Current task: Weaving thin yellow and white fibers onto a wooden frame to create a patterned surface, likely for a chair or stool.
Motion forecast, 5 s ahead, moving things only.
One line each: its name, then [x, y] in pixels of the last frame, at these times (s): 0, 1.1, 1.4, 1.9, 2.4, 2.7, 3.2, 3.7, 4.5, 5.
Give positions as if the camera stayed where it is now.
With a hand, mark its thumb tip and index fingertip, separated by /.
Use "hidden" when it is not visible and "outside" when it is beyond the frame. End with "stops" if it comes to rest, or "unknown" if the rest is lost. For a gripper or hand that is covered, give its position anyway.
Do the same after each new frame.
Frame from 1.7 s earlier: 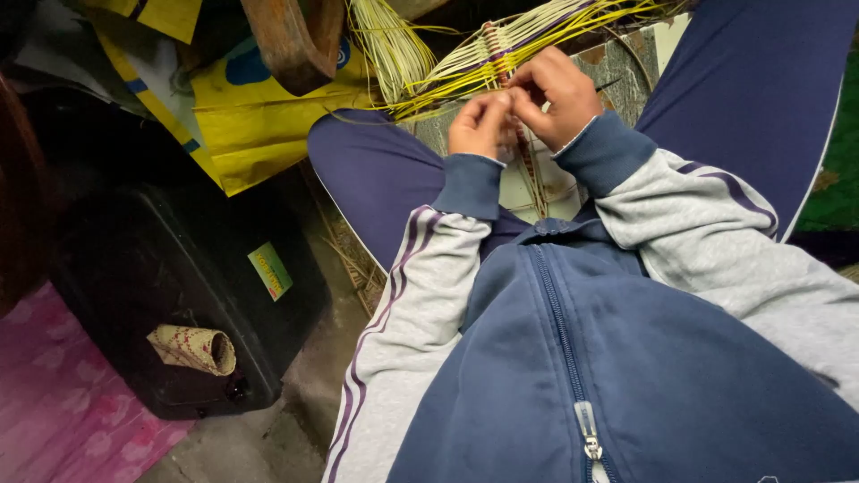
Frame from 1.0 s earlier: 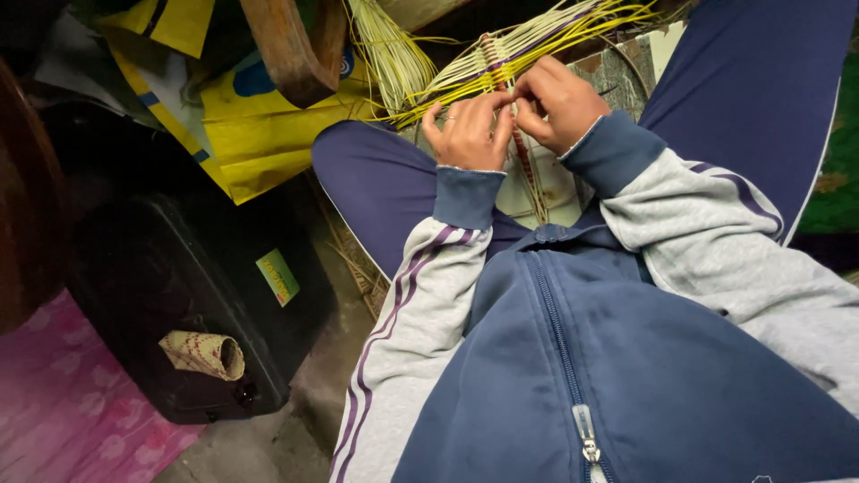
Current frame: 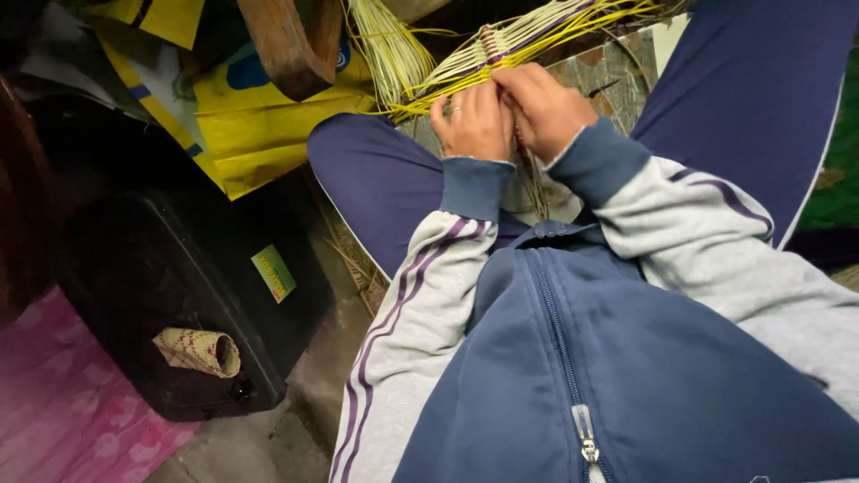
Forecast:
thin yellow fiber strand: [502, 83] [577, 68] [526, 78] [530, 76] [528, 80] [543, 61] [526, 76] [517, 80] [511, 81] [532, 71]
left hand: [500, 95]/[493, 79] [503, 88]/[498, 78] [504, 82]/[500, 78] [492, 85]/[495, 76] [508, 86]/[505, 78] [480, 80]/[480, 74] [501, 83]/[499, 74] [503, 82]/[499, 76] [498, 84]/[493, 74] [491, 89]/[490, 82]
right hand: [509, 100]/[497, 72] [517, 93]/[520, 80] [549, 88]/[539, 76] [570, 52]/outside [527, 87]/[529, 83] [589, 44]/[594, 44] [540, 84]/[532, 43] [530, 81]/[528, 73] [518, 83]/[514, 56] [562, 54]/[576, 56]

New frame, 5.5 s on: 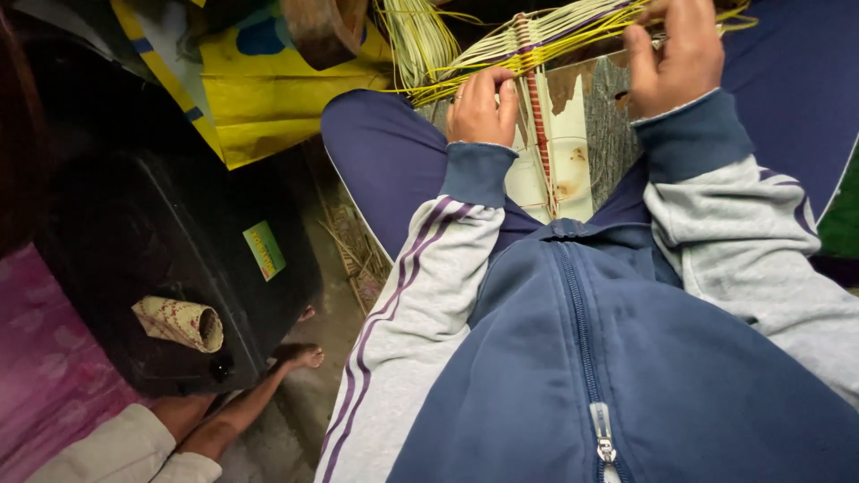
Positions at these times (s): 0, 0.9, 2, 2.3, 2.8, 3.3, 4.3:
thin yellow fiber strand: [570, 58] [550, 68] [548, 81] [547, 75] [548, 84] [544, 79] [557, 75]
left hand: [509, 88]/[507, 75] [487, 87]/[485, 82] [535, 85]/[535, 84] [502, 110]/[503, 96] [517, 93]/[527, 97] [534, 79]/[545, 93] [551, 88]/[556, 89]
right hand: [640, 33]/[645, 20] [582, 70]/[589, 73] [563, 83]/[568, 80] [570, 75]/[580, 77] [555, 84]/[568, 82] [551, 82]/[565, 84] [559, 77]/[562, 70]

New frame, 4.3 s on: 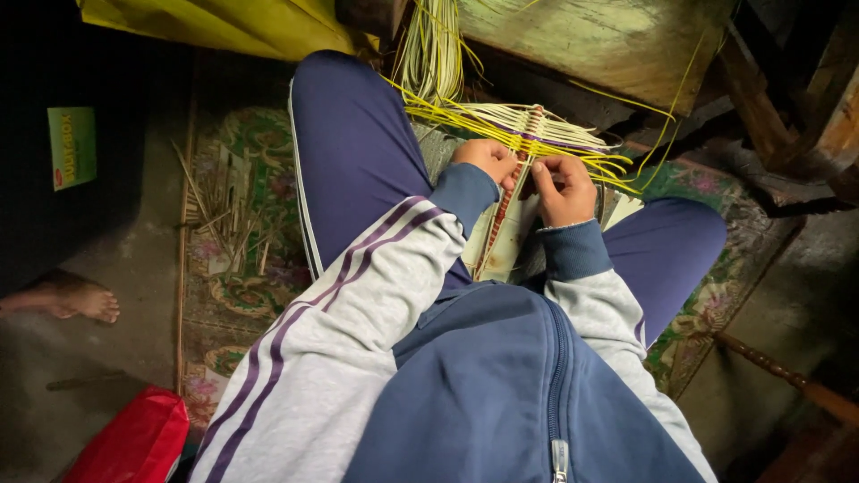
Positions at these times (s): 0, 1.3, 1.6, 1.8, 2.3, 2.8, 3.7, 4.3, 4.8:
left hand: [516, 168]/[512, 169] [502, 156]/[501, 163] [502, 155]/[501, 160] [499, 155]/[500, 154] [471, 137]/[475, 145] [477, 133]/[474, 135] [475, 133]/[480, 140] [501, 144]/[498, 150] [473, 134]/[480, 143]

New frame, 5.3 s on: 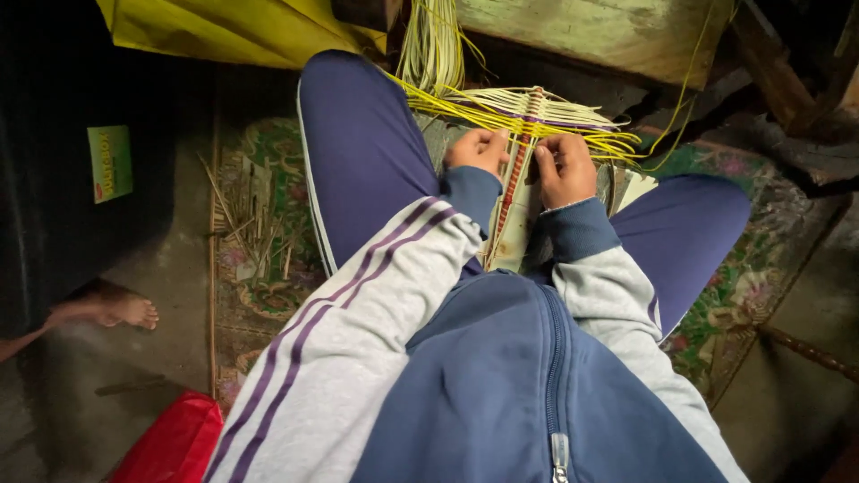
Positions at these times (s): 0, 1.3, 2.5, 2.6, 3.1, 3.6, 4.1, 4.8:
left hand: [502, 135]/[501, 142] [501, 135]/[500, 145] [499, 133]/[500, 139] [475, 129]/[479, 132] [496, 130]/[497, 139] stops

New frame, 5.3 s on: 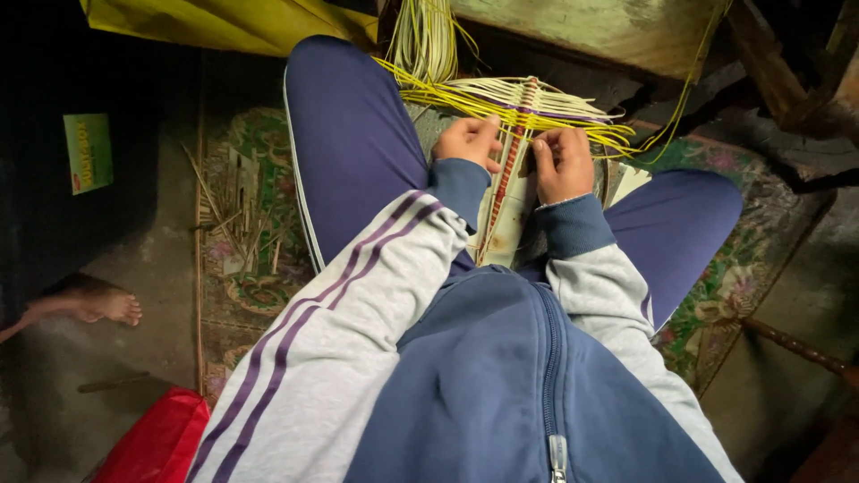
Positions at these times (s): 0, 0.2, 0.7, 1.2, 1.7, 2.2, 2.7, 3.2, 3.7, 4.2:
left hand: [495, 126]/[491, 132] [468, 120]/[470, 126] [496, 129]/[495, 134] [484, 128]/[488, 132] [489, 134]/[492, 142] [497, 141]/[500, 142] [496, 135]/[501, 134] [505, 124]/[507, 127] [498, 109]/[492, 126] [419, 47]/[412, 49]
right hand: [532, 143]/[539, 141] [536, 145]/[542, 144] [533, 143]/[539, 142] [535, 141]/[540, 142] [555, 157]/[573, 140] [526, 150]/[521, 149] [533, 133]/[533, 145] [536, 127]/[535, 140] [544, 124]/[542, 146] [551, 141]/[545, 136]

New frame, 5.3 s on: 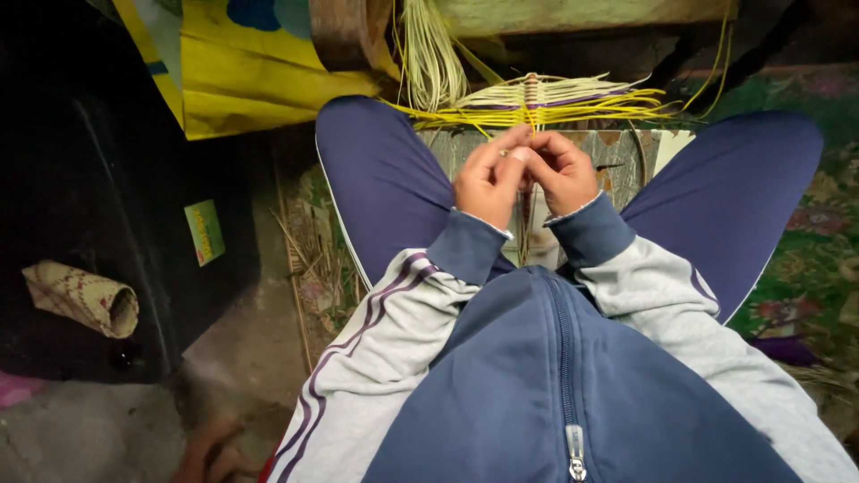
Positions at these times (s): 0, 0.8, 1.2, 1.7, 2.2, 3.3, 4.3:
thin yellow fiber strand: [491, 137] [558, 114] [575, 136] [599, 113] [588, 134] [567, 141] [582, 133]
left hand: [522, 155]/[520, 126] [411, 109]/[411, 104] [515, 130]/[524, 124] [464, 100]/[473, 115] [497, 117]/[505, 131] [482, 106]/[480, 102] [510, 132]/[517, 126]
right hand: [526, 150]/[523, 144] [726, 109]/[717, 120] [546, 144]/[609, 81] [608, 116]/[607, 113] [546, 134]/[550, 136] [544, 135]/[548, 139] [566, 120]/[571, 120]

